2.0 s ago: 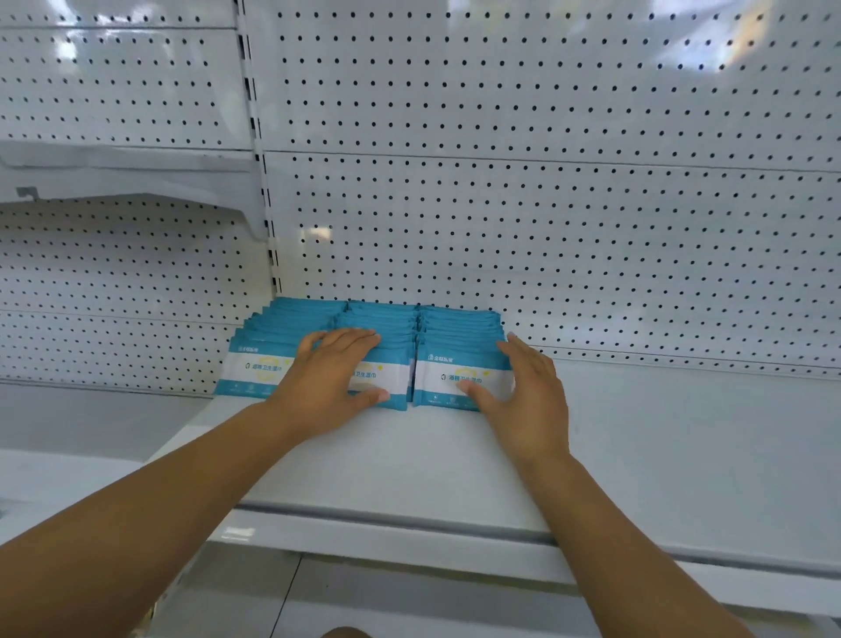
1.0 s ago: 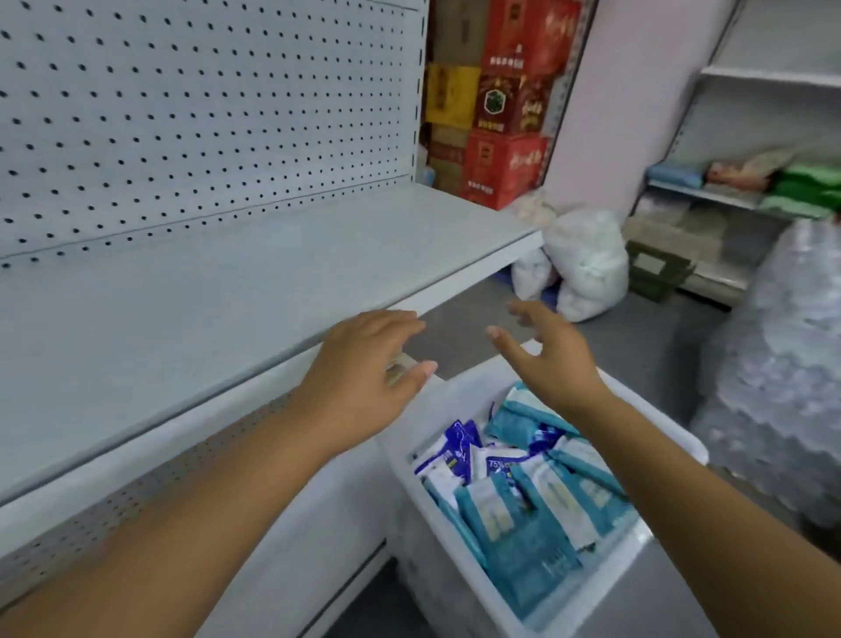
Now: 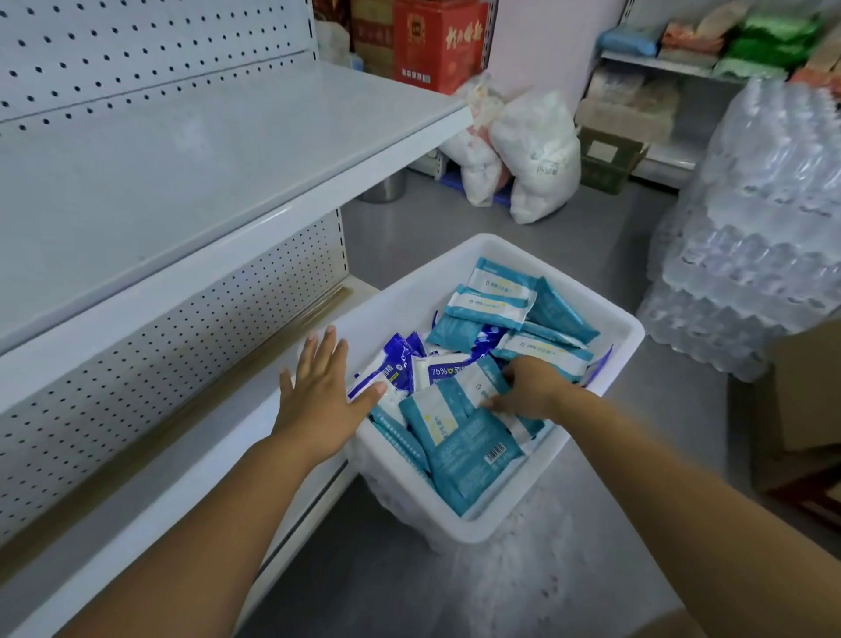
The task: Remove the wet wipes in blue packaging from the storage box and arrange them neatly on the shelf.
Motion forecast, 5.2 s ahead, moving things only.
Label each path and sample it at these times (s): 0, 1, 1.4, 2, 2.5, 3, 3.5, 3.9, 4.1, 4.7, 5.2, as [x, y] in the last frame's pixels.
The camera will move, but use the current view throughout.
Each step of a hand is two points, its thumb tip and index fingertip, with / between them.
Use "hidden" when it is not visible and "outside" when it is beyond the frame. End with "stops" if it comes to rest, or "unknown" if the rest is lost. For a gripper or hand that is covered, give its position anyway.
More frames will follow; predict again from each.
teal and white wet wipes pack: [491, 395] [433, 399] [425, 398] [375, 194] outside outside hidden hidden hidden hidden hidden
teal and white wet wipes pack: [434, 414] [434, 414] [405, 409] [340, 227] outside hidden hidden hidden hidden hidden hidden
left hand: [384, 379]/[342, 332] [382, 380]/[341, 328] [384, 379]/[341, 328] [352, 253]/[336, 263] outside outside unknown
right hand: [479, 403]/[503, 391] [436, 389]/[451, 394] [428, 392]/[448, 390] [409, 229]/[401, 229] [67, 108]/[126, 108] outside unknown

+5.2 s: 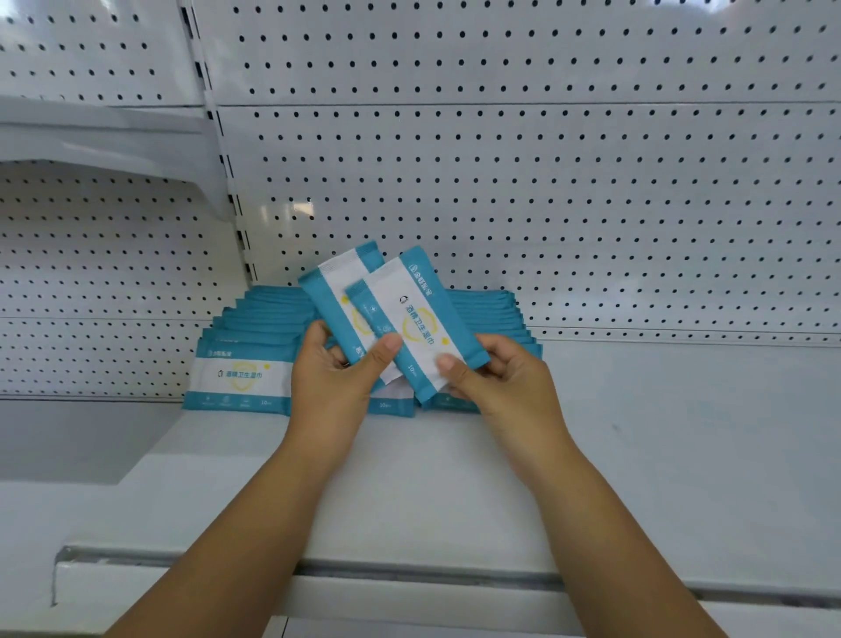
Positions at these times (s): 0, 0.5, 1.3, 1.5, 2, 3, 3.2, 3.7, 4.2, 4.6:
teal and white wet wipes pack: [418, 322] [484, 344] [473, 389] [472, 387] [470, 390] [474, 386] [473, 384] [469, 379] [475, 385] [475, 385]
teal and white wet wipes pack: [344, 300] [311, 304] [359, 318] [344, 349] [334, 365] [355, 388] [365, 390] [372, 382] [352, 386] [352, 386]
left hand: [395, 342]/[368, 316] [327, 316]/[309, 323] [365, 337]/[341, 328] [343, 357]/[324, 348] [336, 375]/[310, 358] [349, 375]/[372, 344] [371, 399]/[376, 336] [377, 399]/[370, 323] [527, 425]/[507, 343] outside
right hand: [443, 361]/[452, 339] [538, 332]/[537, 324] [499, 387]/[523, 363] [497, 386]/[527, 355] [482, 390]/[513, 360] [477, 413]/[518, 352] [475, 408]/[517, 347] [469, 408]/[501, 330] [658, 423]/[662, 356] outside

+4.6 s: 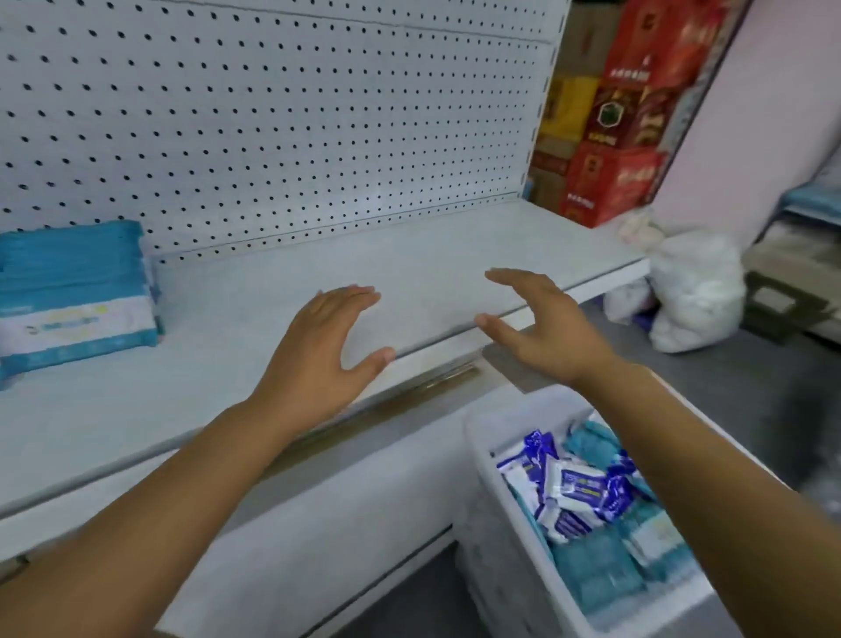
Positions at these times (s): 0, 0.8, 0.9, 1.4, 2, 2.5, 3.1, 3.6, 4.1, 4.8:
teal and white wet wipes pack: [598, 568] [617, 572] [609, 571] [609, 574] [631, 450] [502, 348] [218, 296] [220, 317] [199, 318] [61, 323]
teal and white wet wipes pack: [532, 526] [532, 526] [532, 526] [532, 525] [553, 470] [426, 382] [193, 313] [148, 320] [122, 334] outside
left hand: [391, 347]/[378, 292] [521, 468]/[500, 456] [524, 468]/[498, 474] [523, 472]/[506, 480] [542, 409]/[540, 423] [412, 328]/[415, 353] [192, 285]/[193, 280] [187, 295]/[175, 288] [137, 299]/[137, 303] outside
right hand: [481, 317]/[488, 276] [599, 544]/[597, 522] [592, 556]/[587, 520] [591, 559]/[588, 526] [633, 444]/[632, 450] [530, 345]/[529, 347] [259, 292]/[258, 304] [240, 324]/[262, 304] [234, 323]/[234, 288] [84, 302]/[86, 286]

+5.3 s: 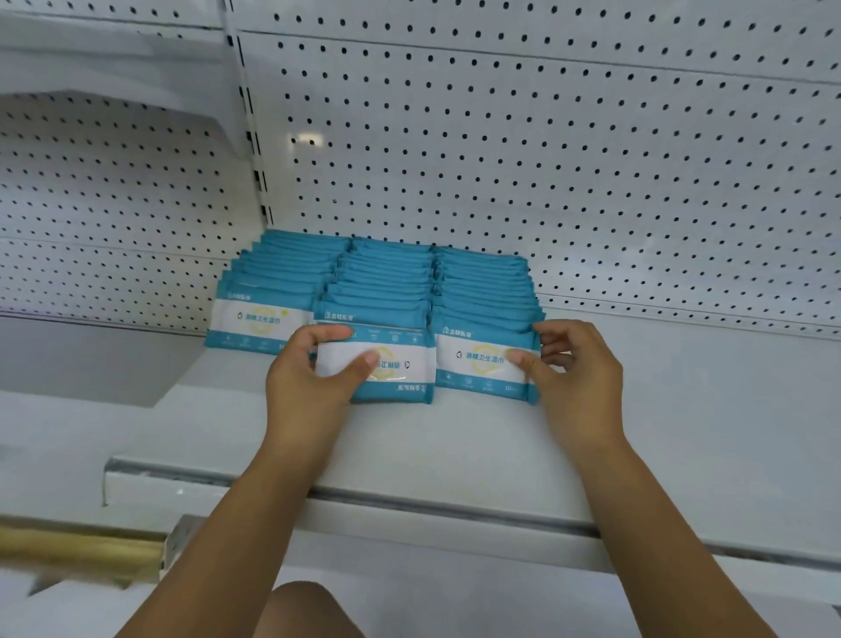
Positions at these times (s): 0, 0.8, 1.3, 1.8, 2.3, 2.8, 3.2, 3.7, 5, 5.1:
teal and white wet wipes pack: [376, 364] [217, 340] [250, 333] [261, 315] [251, 318] [203, 323] [237, 307] [242, 317] [307, 347] hidden
left hand: [375, 353]/[349, 333] [235, 331]/[190, 279] [264, 347]/[233, 272] [290, 334]/[229, 251] [266, 337]/[213, 332] [232, 279]/[203, 281] [264, 341]/[258, 312] [228, 312]/[228, 296] [672, 440]/[663, 390] [779, 491]/[766, 429]
right hand: [511, 355]/[533, 329] [346, 372]/[366, 312] [345, 368]/[365, 308] [348, 362]/[369, 305] [343, 367]/[374, 307] [294, 355]/[334, 296] [293, 327]/[298, 318] [348, 365]/[373, 318] [795, 450]/[828, 387] outside

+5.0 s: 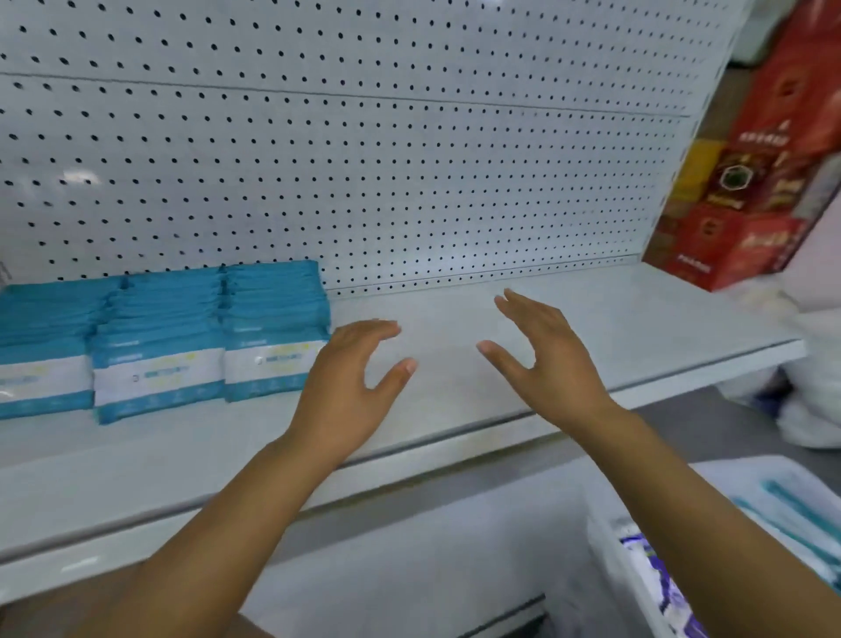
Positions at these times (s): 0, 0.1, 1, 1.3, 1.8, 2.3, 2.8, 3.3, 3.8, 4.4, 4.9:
teal and white wet wipes pack: hidden outside outside outside outside outside [759, 554] [742, 538] [639, 431] [415, 355] [337, 374]
teal and white wet wipes pack: hidden hidden [785, 539] [785, 539] [785, 539] [785, 539] [756, 515] [789, 512] [625, 378] [390, 378] [278, 392]
left hand: [410, 362]/[401, 330] [474, 371]/[466, 336] [683, 562]/[618, 490] [683, 564]/[615, 492] [680, 568]/[617, 493] [677, 565]/[618, 493] [682, 566]/[623, 495] [685, 553]/[613, 494] [653, 424]/[645, 414] [400, 332]/[403, 335] [311, 353]/[317, 344]
right hand: [482, 343]/[497, 298] [550, 361]/[563, 317] outside outside outside outside [786, 534]/[795, 553] [783, 529]/[781, 549] [689, 416]/[675, 431] [433, 337]/[430, 350] [367, 361]/[372, 357]

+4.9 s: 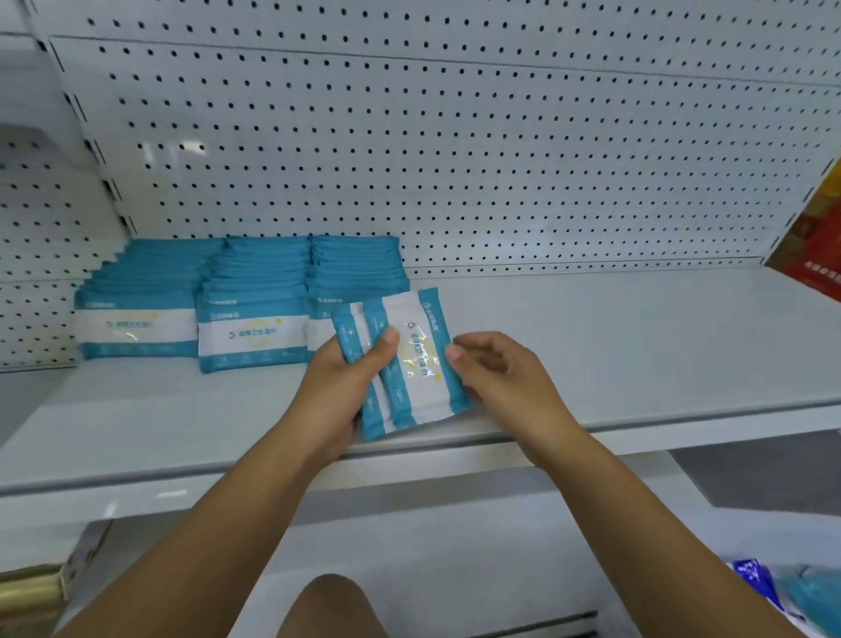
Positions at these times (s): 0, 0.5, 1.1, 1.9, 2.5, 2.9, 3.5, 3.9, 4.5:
teal and white wet wipes pack: [417, 357] [382, 332] [348, 342] [342, 328] [379, 326] [360, 328] [372, 323] stops
teal and white wet wipes pack: [361, 368] [260, 339] [211, 352] [216, 350] [236, 363] [242, 336] [256, 336] [256, 336] hidden
left hand: [395, 333]/[400, 324] [261, 301]/[260, 301] [191, 320]/[185, 318] [192, 313]/[207, 311] [254, 397]/[216, 313] [250, 360]/[211, 297] [284, 357]/[255, 293] [436, 363]/[416, 303] [783, 562]/[752, 484]
right hand: [449, 348]/[453, 344] [411, 325]/[403, 314] [357, 356]/[362, 310] [313, 337]/[316, 324] [280, 351]/[278, 328] [353, 355]/[358, 294] [376, 354]/[391, 286] [515, 362]/[534, 299] outside

